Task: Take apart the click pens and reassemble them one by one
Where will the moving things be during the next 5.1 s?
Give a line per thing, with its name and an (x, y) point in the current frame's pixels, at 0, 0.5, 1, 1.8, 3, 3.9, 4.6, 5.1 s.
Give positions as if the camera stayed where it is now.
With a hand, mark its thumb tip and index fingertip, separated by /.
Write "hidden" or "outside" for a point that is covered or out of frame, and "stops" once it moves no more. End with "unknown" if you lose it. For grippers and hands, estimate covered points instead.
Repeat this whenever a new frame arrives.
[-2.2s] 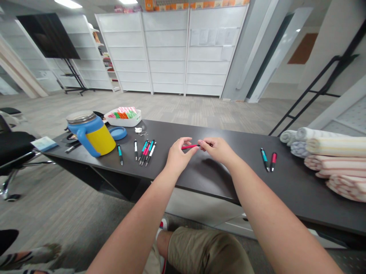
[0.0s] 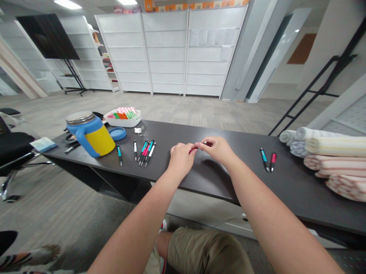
pink click pen with black grip: (193, 148) (195, 148) (196, 151) (186, 145) (193, 144) stops
small metal pen tip cone: hidden hidden (199, 135) (203, 148) stops
left hand: (195, 150)/(197, 150) (197, 150)/(197, 151) (199, 148)/(200, 151) (188, 140)/(189, 141) (194, 146)/(196, 148) stops
right hand: (196, 145)/(199, 149) (196, 144)/(200, 147) (198, 142)/(194, 143) (198, 141)/(198, 140) (204, 133)/(208, 127) (199, 139)/(200, 131) (204, 134)/(203, 131) (205, 135)/(208, 128)

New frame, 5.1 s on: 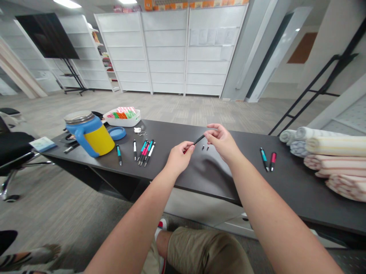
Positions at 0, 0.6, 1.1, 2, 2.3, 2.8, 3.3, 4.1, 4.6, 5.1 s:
right hand: (205, 134)/(208, 128) (205, 135)/(208, 129) (205, 138)/(208, 130) (204, 143)/(207, 131) (204, 142)/(208, 131) (205, 142)/(209, 131) (204, 144)/(207, 133) (203, 147)/(207, 137) (202, 147)/(206, 139) (204, 138)/(206, 133)

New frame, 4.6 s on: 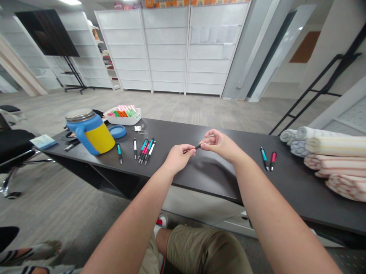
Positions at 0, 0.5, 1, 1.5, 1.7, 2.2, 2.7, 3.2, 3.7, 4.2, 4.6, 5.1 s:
small metal pen tip cone: (203, 147) (203, 147) (202, 147) (205, 134) (204, 133) (202, 140) hidden hidden hidden hidden hidden hidden
left hand: (195, 150)/(196, 151) (195, 146)/(196, 144) (192, 144)/(193, 145) (192, 144)/(193, 144) (193, 145)/(194, 144) (193, 147)/(194, 144) (194, 149)/(196, 146) (196, 150)/(196, 148) (199, 150)/(199, 149) (200, 151)/(198, 151) (199, 152)/(196, 154) (199, 152)/(196, 154)
right hand: (202, 146)/(207, 138) (205, 137)/(207, 132) (204, 148)/(203, 146) (205, 134)/(207, 131) (205, 135)/(207, 130) (202, 140)/(203, 136) (202, 140)/(201, 137) (202, 140)/(202, 138) (200, 141)/(200, 139) (198, 143)/(197, 142) stops

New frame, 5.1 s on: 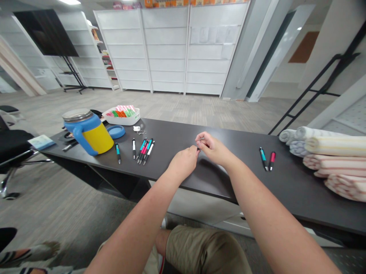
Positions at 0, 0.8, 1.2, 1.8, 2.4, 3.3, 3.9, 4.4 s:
pink click pen with black grip: (198, 148) (199, 149) (198, 149) (174, 140) (173, 142) (179, 141) (182, 148) (188, 143)
small metal pen tip cone: hidden hidden hidden (174, 132) (160, 132) (165, 136) (173, 135) (183, 130)
small dark pen clicker cap: hidden hidden hidden (205, 147) (194, 148) (193, 145) (191, 160) hidden
left hand: (198, 152)/(195, 154) (198, 153)/(194, 155) (197, 152)/(194, 154) (176, 135)/(180, 142) (165, 132)/(171, 133) (172, 134)/(176, 138) (179, 134)/(181, 141) (190, 141)/(193, 145)
right hand: (197, 145)/(196, 142) (197, 143)/(197, 140) (196, 146)/(196, 142) (203, 147)/(207, 146) (192, 151)/(194, 148) (192, 149)/(195, 146) (191, 166)/(185, 152) (190, 153)/(189, 150)

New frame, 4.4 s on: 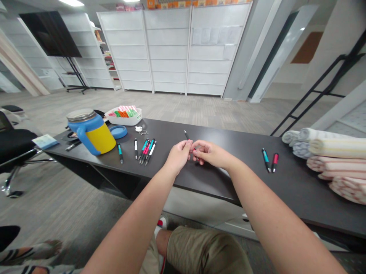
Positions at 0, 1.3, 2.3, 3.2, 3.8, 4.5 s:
pink click pen with black grip: (190, 144) (220, 155) (227, 157) (258, 157) stops
white click pen with black grip: (151, 152) (151, 152) (151, 152) (151, 152) (160, 151) (169, 149)
small metal pen tip cone: (185, 131) (225, 168) (230, 168) (263, 168) (264, 169) (266, 170)
small dark pen clicker cap: hidden (215, 142) (225, 145) (252, 145) stops
left hand: (192, 141)/(195, 146) (195, 147)/(196, 150) (199, 149)/(199, 152) (200, 151)/(200, 153) (160, 143)/(158, 144) (169, 151)/(167, 152)
right hand: (192, 153)/(191, 151) (212, 147)/(216, 146) (222, 149)/(226, 151) (252, 151)/(255, 153) (229, 140)/(232, 143) (196, 147)/(198, 150)

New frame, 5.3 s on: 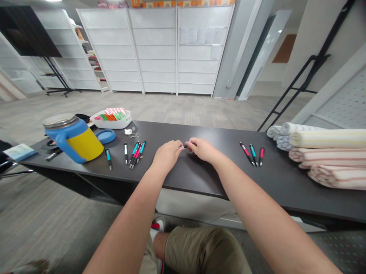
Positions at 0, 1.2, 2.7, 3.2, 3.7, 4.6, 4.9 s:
white click pen with black grip: (181, 147) (180, 150) (179, 148) (178, 147) (178, 147) (175, 143) (170, 142)
small dark pen clicker cap: (186, 146) (187, 148) (189, 146) (194, 148) (196, 147) hidden hidden
left hand: (183, 148)/(181, 149) (182, 151)/(182, 150) (181, 148)/(181, 149) (180, 148)/(180, 149) (180, 148)/(180, 149) (179, 144)/(180, 143) (170, 135)/(169, 136)
right hand: (186, 143)/(191, 151) (185, 148)/(189, 154) (189, 146)/(188, 149) (198, 148)/(195, 148) (196, 145)/(196, 146) (197, 145)/(196, 145) (195, 144)/(196, 142)

